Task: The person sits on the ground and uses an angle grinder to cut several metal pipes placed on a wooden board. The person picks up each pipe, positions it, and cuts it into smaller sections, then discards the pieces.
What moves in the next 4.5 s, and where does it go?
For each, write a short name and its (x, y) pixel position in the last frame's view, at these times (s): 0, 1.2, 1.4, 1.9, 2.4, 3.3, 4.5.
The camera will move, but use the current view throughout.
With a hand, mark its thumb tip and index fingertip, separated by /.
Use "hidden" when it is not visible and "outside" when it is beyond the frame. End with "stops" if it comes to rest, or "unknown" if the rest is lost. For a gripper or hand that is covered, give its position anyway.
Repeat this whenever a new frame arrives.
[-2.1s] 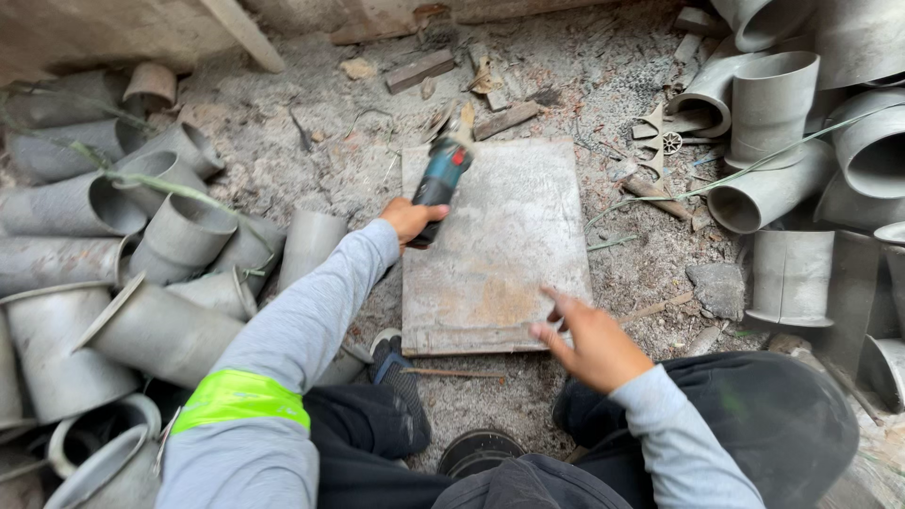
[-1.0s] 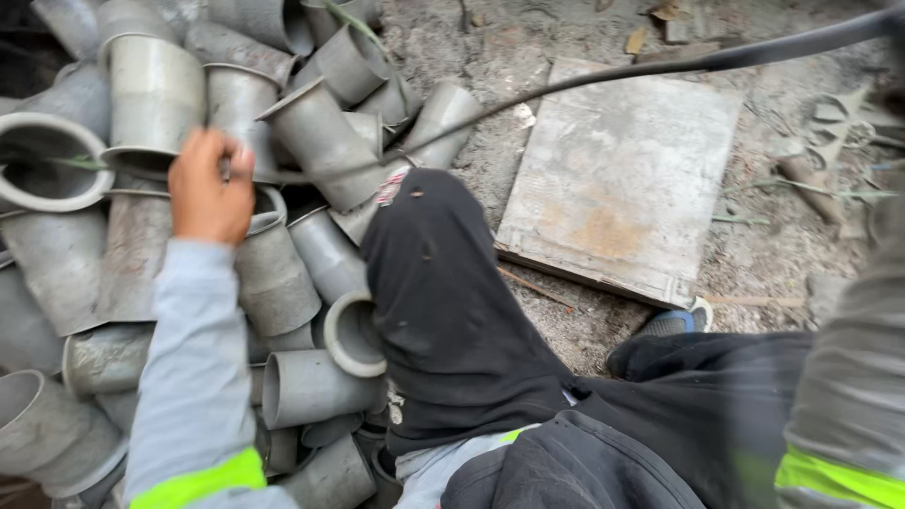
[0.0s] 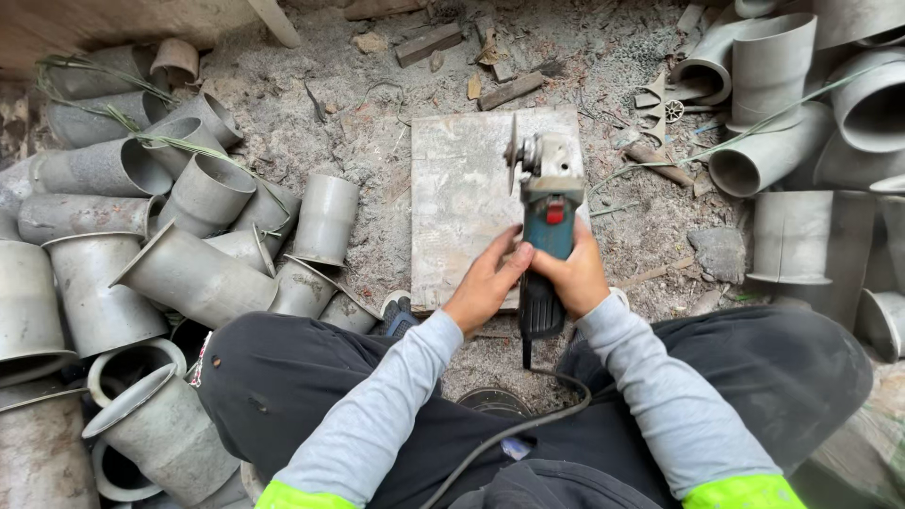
teal angle grinder with cord: (549, 219) (534, 235) (538, 228) (531, 219) (526, 227) (512, 233) (568, 208)
left hand: (527, 246)/(522, 223) (542, 284)/(523, 245) (542, 280)/(528, 243) (535, 266)/(515, 228) (519, 238)/(533, 240) (506, 221)/(516, 241) (267, 215)/(258, 206)
right hand: (527, 249)/(539, 219) (536, 226)/(538, 236) (537, 217)/(543, 229) (533, 259)/(543, 232) (500, 289)/(526, 255) (481, 292)/(519, 265) (538, 256)/(561, 236)

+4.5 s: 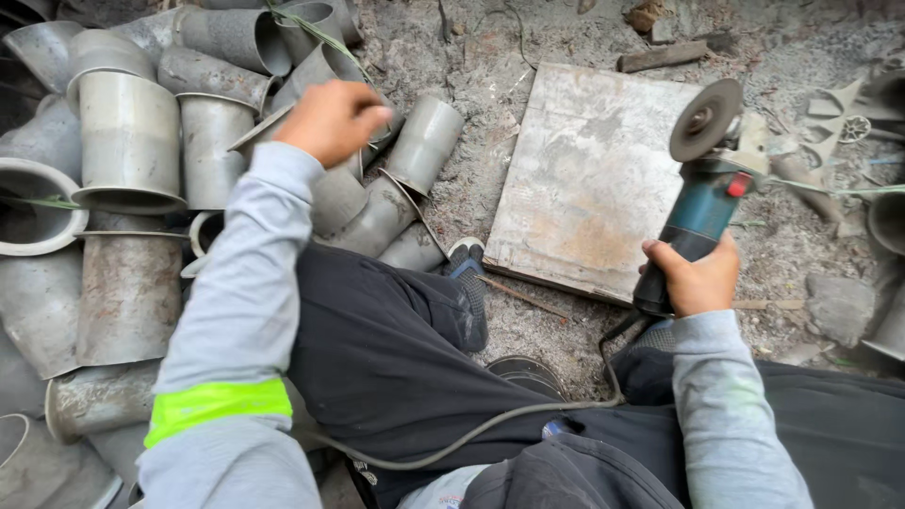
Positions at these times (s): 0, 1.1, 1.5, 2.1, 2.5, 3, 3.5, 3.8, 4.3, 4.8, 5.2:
teal angle grinder with cord: (706, 201) (862, 250) outside (847, 264) (811, 249) (716, 217) (717, 163) (723, 156) (717, 147) (713, 141) (705, 139)
gray flanged pipe: (314, 181) (586, 224) (627, 228) (628, 233) (606, 234) (624, 211) (641, 172) (650, 164) (640, 165) (639, 159) (635, 159)
left hand: (390, 117)/(382, 107) (561, 153)/(558, 148) (596, 249)/(588, 243) (610, 262)/(576, 222) (599, 270)/(557, 227) (581, 254)/(576, 206) (595, 230)/(589, 175) (610, 218)/(611, 162) (598, 218)/(594, 174) stops
right hand: (650, 243)/(684, 229) (770, 285)/(805, 277) (802, 296)/(844, 284) (763, 302)/(803, 288) (741, 298)/(785, 281) (668, 263)/(701, 249) (679, 201)/(713, 189) (684, 193)/(715, 180) (683, 183)/(711, 174) (680, 176)/(703, 171) (674, 175)/(696, 168)

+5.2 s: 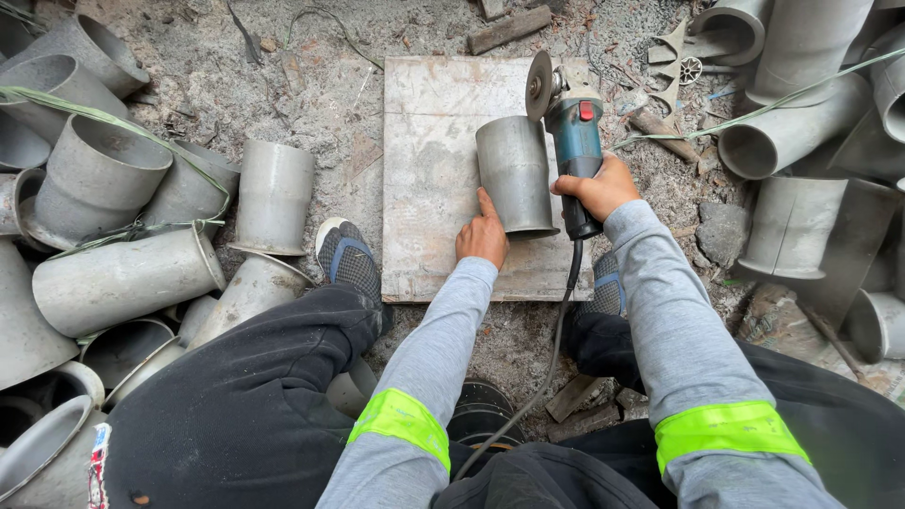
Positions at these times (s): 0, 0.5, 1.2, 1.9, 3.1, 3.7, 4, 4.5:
teal angle grinder with cord: (577, 140) (571, 139) (571, 142) (573, 147) (575, 165) (576, 176) (578, 183) (578, 191)
right hand: (557, 186)/(575, 169) (551, 186)/(574, 166) (552, 189)/(571, 168) (553, 194)/(573, 175) (555, 214)/(575, 189) (557, 222)/(580, 197) (558, 229)/(581, 205) (558, 240)/(579, 215)

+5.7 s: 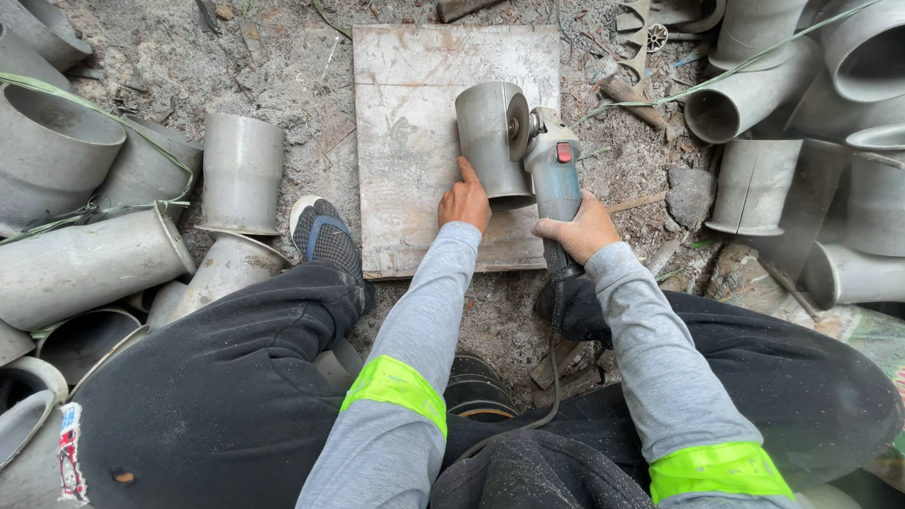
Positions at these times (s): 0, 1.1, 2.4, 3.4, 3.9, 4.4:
teal angle grinder with cord: (554, 180) (557, 198) (559, 210) (574, 209) (641, 212) (652, 188)
gray flanged pipe: (493, 143) (495, 140) (496, 138) (502, 136) (342, 177) hidden
left hand: (472, 199)/(454, 157) (471, 193)/(455, 156) (472, 191)/(456, 154) (477, 185)/(463, 149) (358, 97)/(349, 86) outside
right hand: (538, 229)/(563, 202) (541, 249)/(563, 220) (541, 263)/(569, 234) (555, 256)/(575, 228) (609, 259)/(621, 237) (620, 235)/(628, 215)

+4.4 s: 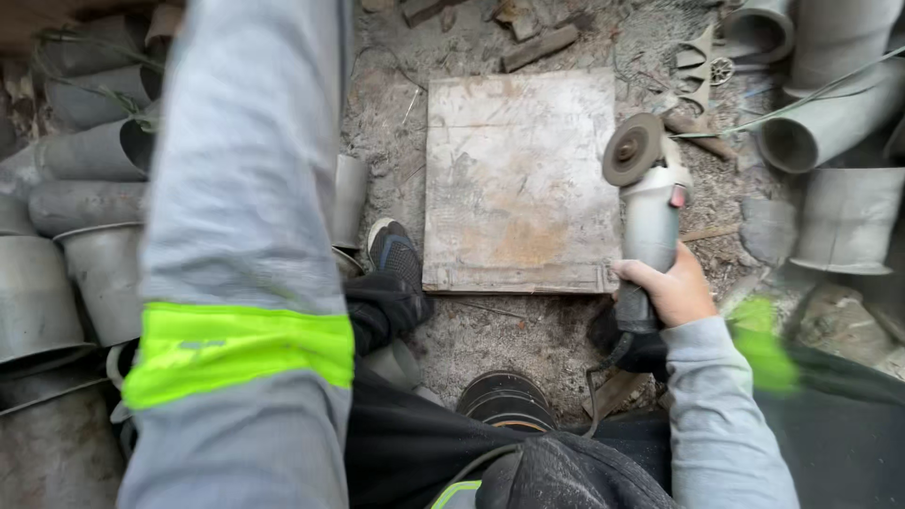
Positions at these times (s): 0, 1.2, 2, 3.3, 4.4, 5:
teal angle grinder with cord: (652, 223) (642, 218) (616, 218) (560, 178) stops
gray flanged pipe: (349, 202) (476, 197) (519, 215) (510, 210) stops
left hand: (353, 82)/(358, 50) (472, 151)/(475, 146) (501, 258)/(480, 210) (499, 248)/(480, 205) (499, 242)/(483, 202) (500, 241)/(484, 202)
right hand: (622, 266)/(634, 249) (609, 261)/(625, 243) (587, 262)/(609, 237) (547, 220)/(571, 199) (545, 216)/(566, 193) (546, 218)/(567, 193)

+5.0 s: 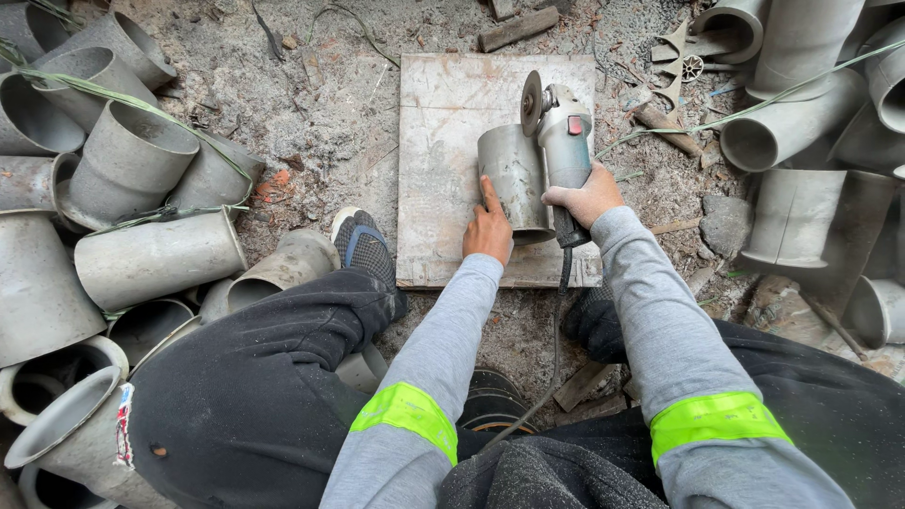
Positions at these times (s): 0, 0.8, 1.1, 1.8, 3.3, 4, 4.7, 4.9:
teal angle grinder with cord: (566, 153) (565, 160) (567, 164) (567, 174) (570, 198) (572, 210) (575, 222) (576, 224)
right hand: (548, 198)/(568, 171) (549, 206)/(570, 180) (550, 209)/(573, 185) (550, 219)/(571, 197) (553, 245)/(577, 220) (557, 259)/(584, 233) (558, 271)/(586, 242) (559, 275)/(587, 247)

